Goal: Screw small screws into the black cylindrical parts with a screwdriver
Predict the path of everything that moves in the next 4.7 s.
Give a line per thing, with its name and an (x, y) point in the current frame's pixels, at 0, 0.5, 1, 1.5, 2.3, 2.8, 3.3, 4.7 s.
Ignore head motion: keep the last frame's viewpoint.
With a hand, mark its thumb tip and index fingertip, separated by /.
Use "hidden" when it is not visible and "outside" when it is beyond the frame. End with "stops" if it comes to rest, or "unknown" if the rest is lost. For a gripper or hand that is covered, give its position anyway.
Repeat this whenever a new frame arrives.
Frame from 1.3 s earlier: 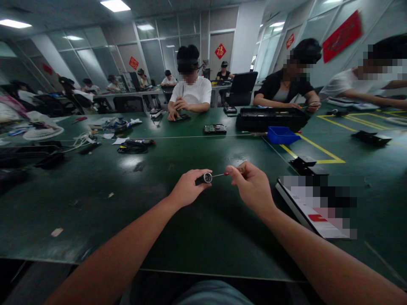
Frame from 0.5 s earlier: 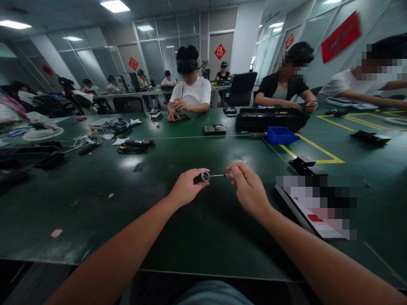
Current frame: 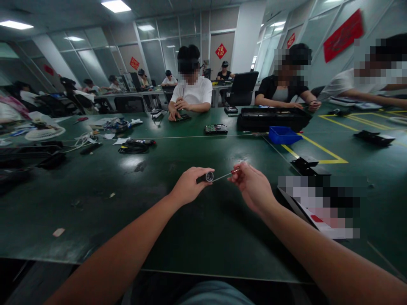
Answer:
small red-handled screwdriver: (233, 172) (231, 170) (228, 172) (228, 174) (229, 170) (232, 169) (225, 173) (230, 172)
left hand: (210, 183)/(215, 172) (211, 183)/(213, 170) (210, 184)/(212, 172) (210, 184)/(212, 174) (209, 182)/(211, 171) (206, 181)/(209, 171) (206, 184)/(210, 173) (216, 182)/(219, 180)
right hand: (239, 161)/(233, 168) (238, 162)/(233, 166) (230, 165)/(231, 174) (230, 169)/(226, 173) (234, 163)/(230, 166) (237, 161)/(233, 166) (227, 170)/(224, 170) (233, 166)/(229, 169)

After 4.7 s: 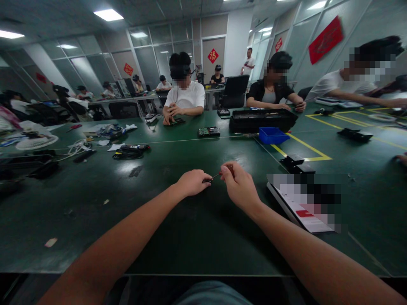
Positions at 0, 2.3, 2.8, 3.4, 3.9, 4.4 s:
small red-handled screwdriver: (221, 174) (215, 180) stops
black cylindrical part with silver rim: hidden hidden hidden (76, 174) (164, 162) (197, 181)
right hand: (223, 168)/(221, 171) (216, 174)/(213, 178) (215, 174)/(213, 178) stops

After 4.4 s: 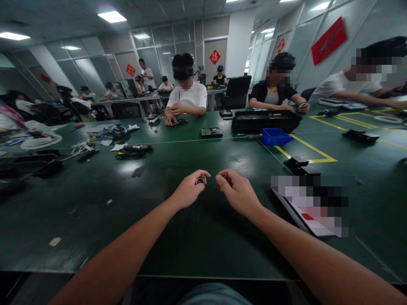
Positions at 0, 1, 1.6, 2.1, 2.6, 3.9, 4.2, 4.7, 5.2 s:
small red-handled screwdriver: (218, 184) (223, 172) (221, 176) (222, 176) (222, 175) (227, 172) (225, 173) (221, 177) (223, 178)
left hand: (203, 186)/(210, 178) (201, 180)/(204, 170) (203, 183)/(207, 172) (204, 183)/(208, 172) stops
right hand: (217, 177)/(216, 181) (229, 168)/(225, 166) (221, 170)/(231, 185) (222, 178)/(217, 173) (224, 169)/(218, 168) (232, 163)/(230, 168) (228, 166)/(226, 169) (220, 172)/(223, 179) (226, 169)/(219, 177)

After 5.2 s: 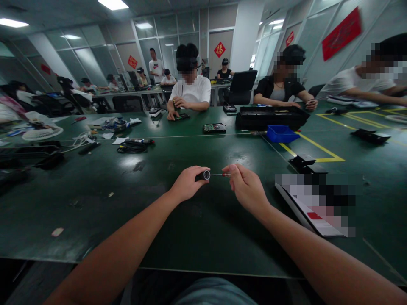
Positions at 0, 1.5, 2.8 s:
small red-handled screwdriver: (226, 175) (230, 168) (232, 167)
right hand: (231, 165)/(222, 173) (235, 162)/(231, 165) (240, 160)/(234, 163)

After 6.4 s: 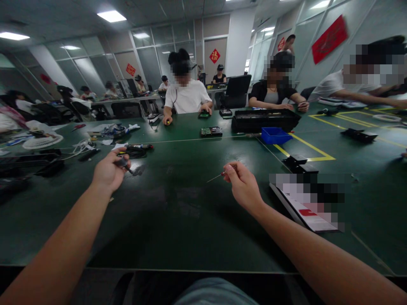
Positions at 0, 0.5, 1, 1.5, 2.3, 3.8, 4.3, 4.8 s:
small red-handled screwdriver: (224, 173) (222, 174) (218, 180) (222, 171) (220, 172) (220, 177) (224, 172) (224, 171)
black cylindrical part with silver rim: (122, 163) (197, 175) (199, 179) stops
left hand: (123, 159)/(125, 149) (196, 176)/(205, 171) (203, 184)/(206, 175) (201, 181)/(204, 171) (202, 182)/(205, 171) stops
right hand: (227, 166)/(223, 171) (226, 167)/(223, 172) (218, 173)/(216, 179) (226, 167)/(223, 166) (223, 168)/(222, 171) (222, 173)/(219, 171) (229, 163)/(227, 169) (227, 165)/(225, 168)

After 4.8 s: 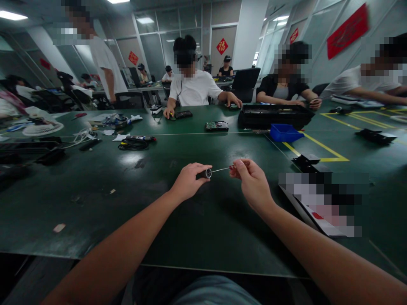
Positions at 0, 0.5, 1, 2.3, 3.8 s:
small red-handled screwdriver: (232, 167) (227, 172) (229, 173) (232, 170) (242, 158)
black cylindrical part with silver rim: (205, 174) (205, 174) (205, 175) (204, 175) (213, 161)
left hand: (208, 179)/(213, 167) (208, 179)/(213, 168) (209, 180)/(213, 169) (206, 179)/(213, 168) (213, 163)/(217, 162)
right hand: (236, 161)/(232, 164) (226, 167)/(230, 177) (230, 166)/(225, 172) (236, 162)/(231, 167) (238, 163)/(239, 158)

